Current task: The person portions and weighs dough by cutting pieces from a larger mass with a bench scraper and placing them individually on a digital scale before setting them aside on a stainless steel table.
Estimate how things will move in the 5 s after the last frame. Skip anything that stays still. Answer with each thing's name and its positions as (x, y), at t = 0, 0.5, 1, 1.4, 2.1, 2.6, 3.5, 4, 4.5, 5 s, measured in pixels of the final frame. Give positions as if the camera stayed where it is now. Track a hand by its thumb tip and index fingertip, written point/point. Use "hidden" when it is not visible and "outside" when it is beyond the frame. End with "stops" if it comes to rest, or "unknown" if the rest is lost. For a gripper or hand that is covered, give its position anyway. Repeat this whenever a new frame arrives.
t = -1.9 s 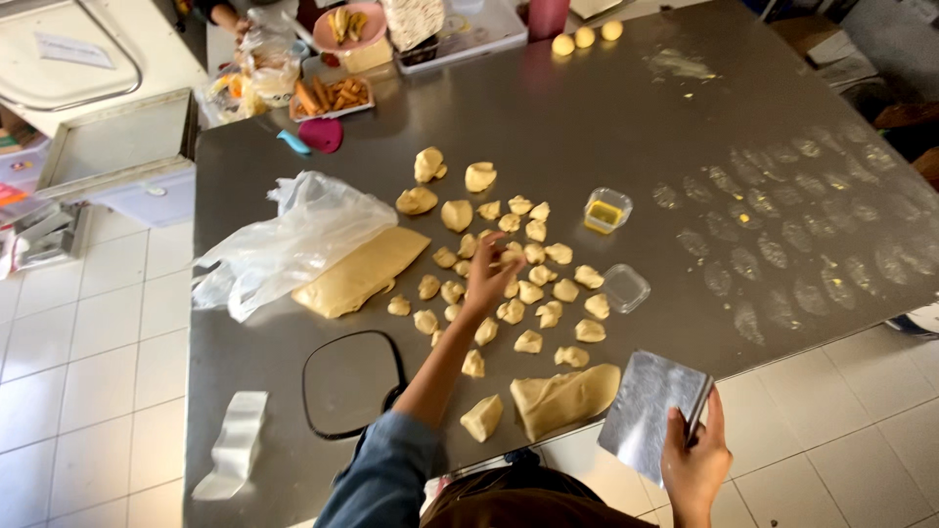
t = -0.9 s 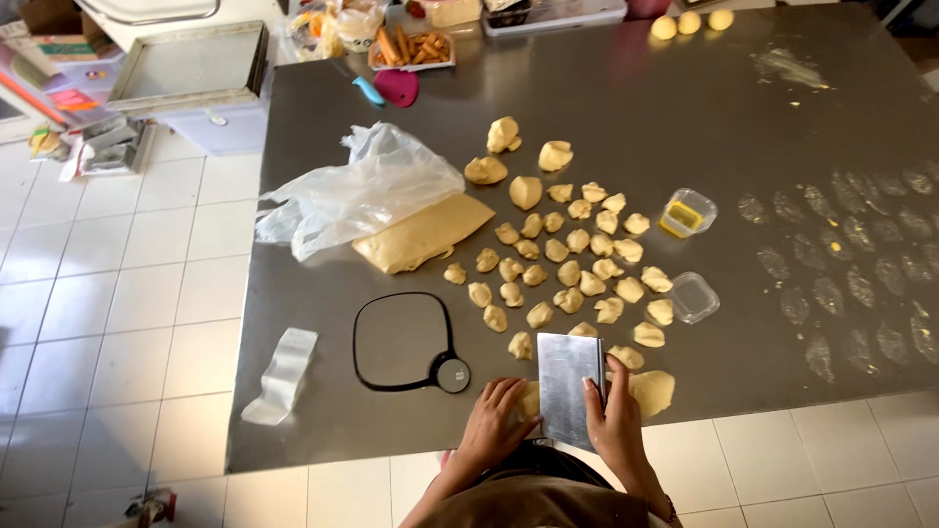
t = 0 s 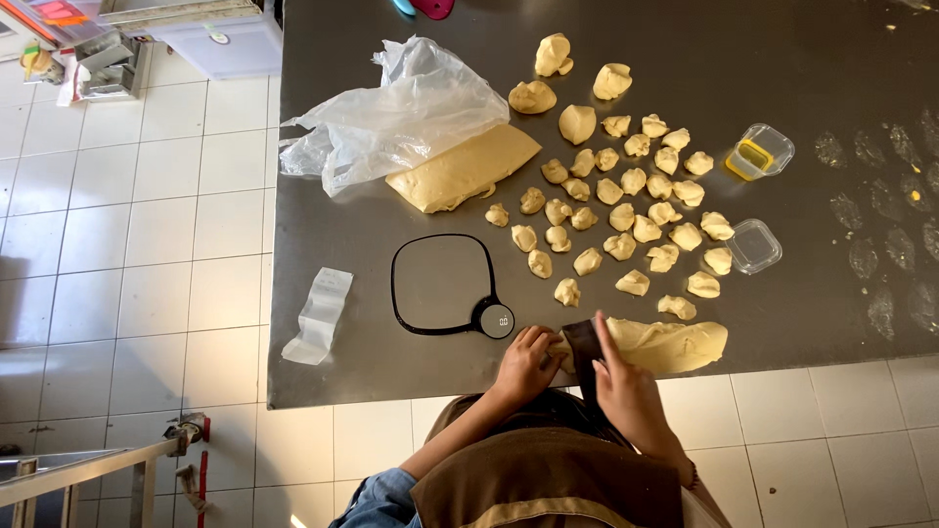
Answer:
metal bench scraper: (584, 352) (561, 348) (627, 340) (662, 344) (592, 364) (558, 348) (620, 362) (594, 377) (576, 379) (563, 366)
left hand: (561, 357)/(558, 340) (548, 362)/(546, 343) (462, 286)/(451, 274) (587, 381)/(561, 360) (555, 364)/(553, 352) (546, 365)/(541, 354) (557, 364)/(560, 343) (561, 359)/(557, 350) (551, 364)/(541, 349) (546, 366)/(541, 353)
right hand: (591, 365)/(603, 312) (575, 362)/(578, 312) (643, 334)/(685, 295) (678, 342)/(731, 309) (604, 369)/(617, 321) (571, 354)/(570, 313) (633, 355)/(668, 312) (601, 373)/(620, 324) (587, 390)/(597, 336) (575, 384)/(577, 333)

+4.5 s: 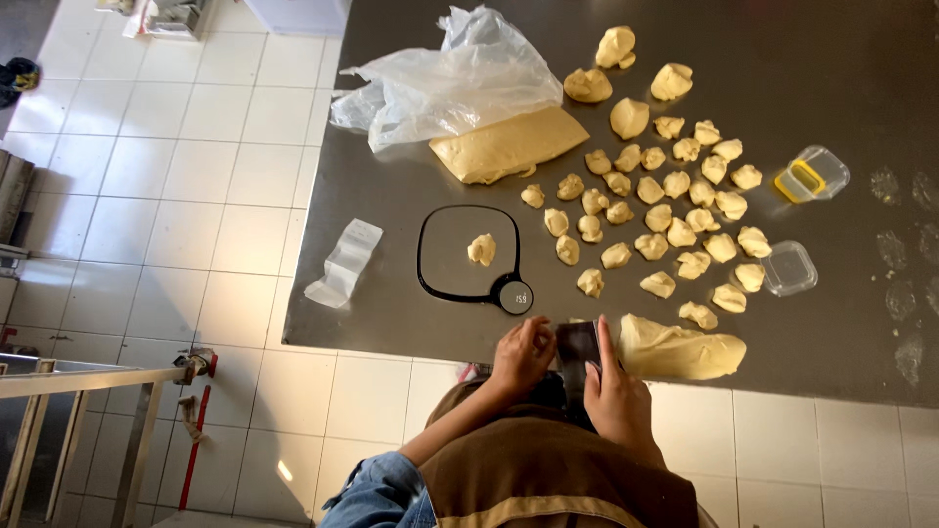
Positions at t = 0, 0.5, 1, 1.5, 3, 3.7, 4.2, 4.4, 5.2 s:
metal bench scraper: (578, 356) (567, 341) (619, 346) (713, 354) (837, 455) (588, 326) (570, 304) (616, 331) (670, 348)
small dough piece: (481, 249) (481, 249) (476, 247) (475, 244) (772, 183) (765, 197) stops
small dough piece: hidden hidden hidden hidden hidden hidden (559, 327) (494, 260) (465, 251)
small dough chunk: (565, 333) (567, 332) (569, 330) (569, 330) (569, 330) (559, 318) (573, 321) (578, 323) (582, 352)
left hand: (554, 340)/(547, 323) (550, 341)/(546, 327) (473, 248)/(470, 244) (406, 256)/(401, 251) (781, 227)/(797, 181) (561, 333)/(558, 308) (560, 351)/(563, 328) (507, 271)/(481, 248) (582, 355)/(575, 343)
right hand: (587, 368)/(606, 317) (576, 361)/(587, 310) (632, 341)/(674, 300) (730, 356)/(797, 331) (857, 461)/outside (596, 346)/(613, 296) (580, 314)/(594, 273) (628, 323)/(661, 284) (685, 342)/(734, 313)

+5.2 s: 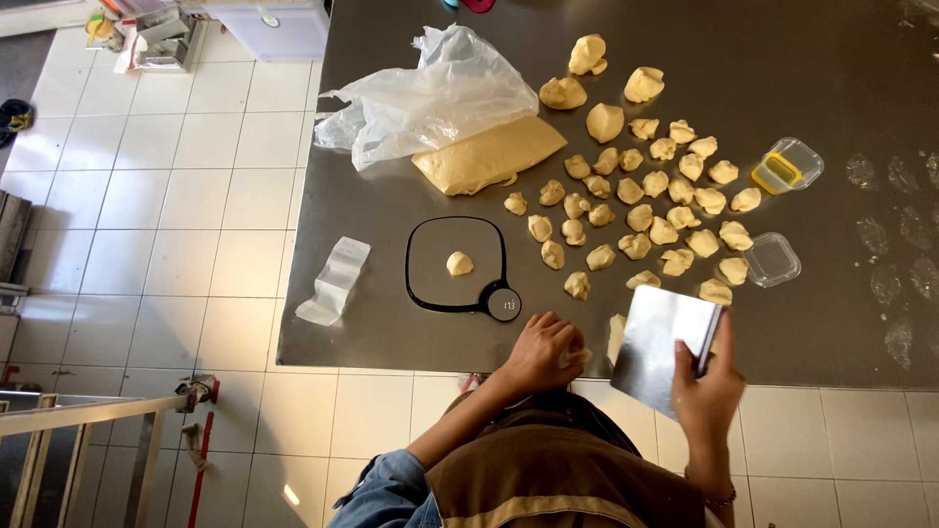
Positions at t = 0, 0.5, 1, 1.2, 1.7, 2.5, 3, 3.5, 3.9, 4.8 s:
metal bench scraper: (665, 349) (614, 357) (557, 322) (493, 295) (452, 266) (680, 337) (689, 345) (745, 369) (811, 421) (794, 369)
small dough piece: (459, 264) (459, 264) (456, 265) (455, 266) (455, 264) (455, 263) (455, 263) (455, 255) (498, 222) (612, 135)
small dough chunk: (578, 356) (575, 340) (578, 333) (579, 331) (579, 331) (586, 326) (580, 333) stops
left hand: (578, 360)/(571, 349) (574, 347)/(569, 336) (467, 285)/(449, 269) (454, 276)/(442, 265) (447, 274)/(432, 266) (582, 341)/(583, 325) (559, 320)/(550, 294) (468, 254)/(458, 239) (533, 242)/(515, 218) (596, 106)/(614, 128)
right hand: (679, 342)/(724, 311) (624, 352)/(650, 307) (563, 310)/(582, 266) (501, 291)/(508, 242) (467, 275)/(451, 230) (697, 331)/(746, 304) (705, 337)/(755, 313) (768, 366)/(826, 352) (836, 417)/(895, 420) (820, 368)/(875, 363)

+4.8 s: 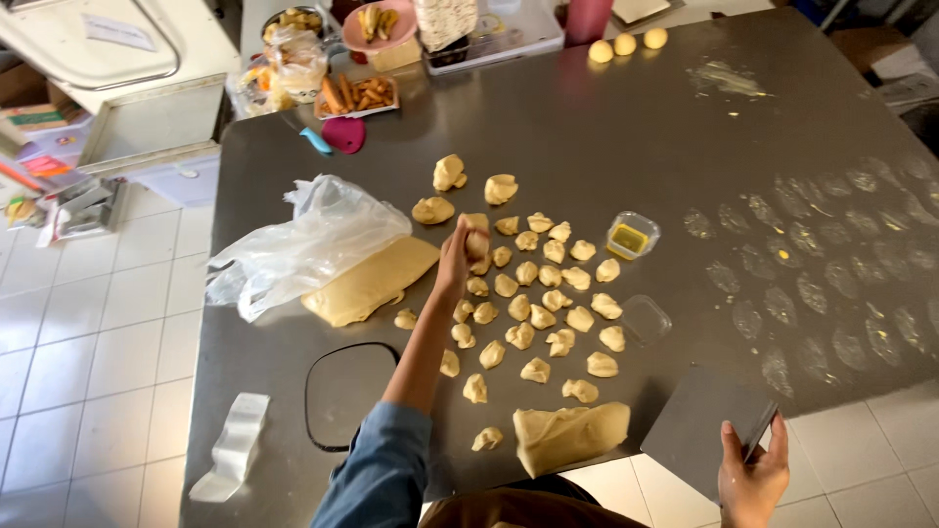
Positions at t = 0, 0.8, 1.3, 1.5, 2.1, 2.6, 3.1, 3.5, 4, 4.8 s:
metal bench scraper: (706, 430) (662, 415) (629, 421) (641, 430) (635, 449) (596, 461) (513, 449) (524, 459) (558, 446) (600, 431)
long strip of dough: (569, 436) (569, 436) (569, 436) (569, 436) (569, 436) (491, 483) outside stops
small dough piece: (477, 243) (533, 204) stops
small dough chunk: (487, 439) (492, 437) (495, 436) (429, 402) (348, 403) (348, 403) (348, 403) (348, 403) (347, 401) hidden
left hand: (459, 220)/(484, 234) (530, 414)/(522, 392) (505, 439)/(500, 431) (444, 424)/(431, 404) (500, 430)/(524, 401) (511, 452)/(519, 435) (500, 448)/(496, 424) (469, 425)/(472, 422) (344, 404)/(307, 393) (368, 404)/(363, 380)
right hand: (725, 425)/(772, 409) (680, 408)/(717, 385) (642, 414)/(677, 382) (655, 423)/(695, 396) (652, 446)/(693, 417) (609, 452)/(643, 419) (524, 470)/(533, 415) (530, 447)/(551, 401) (567, 441)/(599, 399) (613, 425)/(656, 390)

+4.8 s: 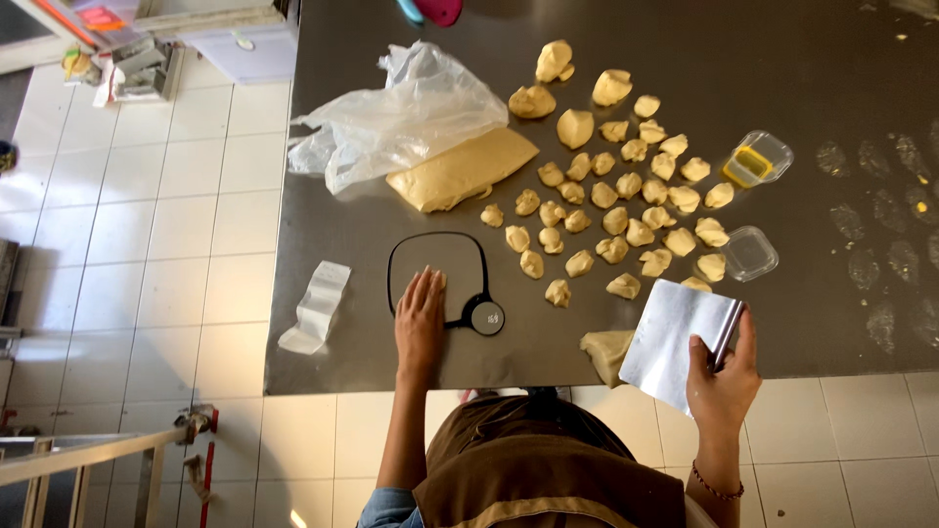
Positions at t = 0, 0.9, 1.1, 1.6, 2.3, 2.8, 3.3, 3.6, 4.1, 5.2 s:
metal bench scraper: (679, 343) (789, 377) (810, 412) (796, 358) (793, 262) (705, 366) (594, 346) (600, 351) (669, 364) (669, 362)
long strip of dough: (610, 355) (610, 355) (610, 355) (702, 335) (631, 357) (630, 344) (589, 372) stops
small dough chunk: hidden (674, 274) (735, 276) (726, 300) stops
small dough piece: hidden hidden hidden hidden hidden hidden hidden (542, 324) (423, 285) (423, 285)
clear plastic lid: (748, 254) (748, 254) (748, 254) (748, 254) (730, 227) stops
left hand: (440, 295)/(437, 272) (679, 266)/(672, 251) (749, 264)/(729, 275) (628, 339)/(628, 318) (568, 368)/(573, 337) (584, 355)/(592, 326) (577, 364)/(582, 349) (551, 333)/(554, 332) (487, 317)/(476, 297) (478, 300)/(474, 295)
right hand: (695, 338)/(749, 310) (810, 378)/(888, 373) (835, 414)/(917, 416) (806, 357)/(873, 335) (808, 259)/(825, 229) (721, 370)/(758, 359) (598, 378)/(620, 319) (606, 345)/(645, 314) (685, 363)/(739, 337) (684, 361)/(735, 334)

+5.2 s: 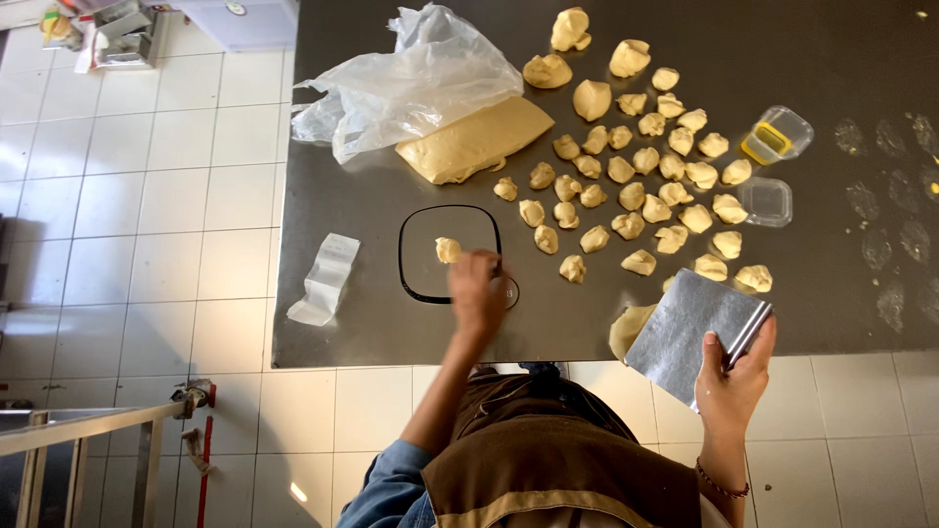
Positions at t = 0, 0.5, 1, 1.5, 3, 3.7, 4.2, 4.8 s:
metal bench scraper: (695, 336) (507, 296) (437, 273) (636, 328) (661, 318) (719, 304) (567, 308) (463, 287)
long strip of dough: (632, 331) (632, 331) (632, 331) (632, 331) (682, 346) (670, 348) stops
small dough piece: (448, 251) (443, 255) (431, 282) (436, 264) stops
left hand: (503, 268)/(499, 263) (445, 267)/(436, 271) (432, 280)/(427, 280) (538, 320)/(538, 312) (642, 368)/(633, 341) (524, 327)/(514, 310) (435, 276)/(430, 267) (419, 279)/(416, 272)
right hand: (712, 336)/(767, 309) (522, 288)/(542, 242) (468, 284)/(437, 236) (643, 318)/(676, 278) (673, 318)/(704, 273) (727, 300)/(784, 272) (579, 303)/(612, 263) (472, 284)/(479, 232)

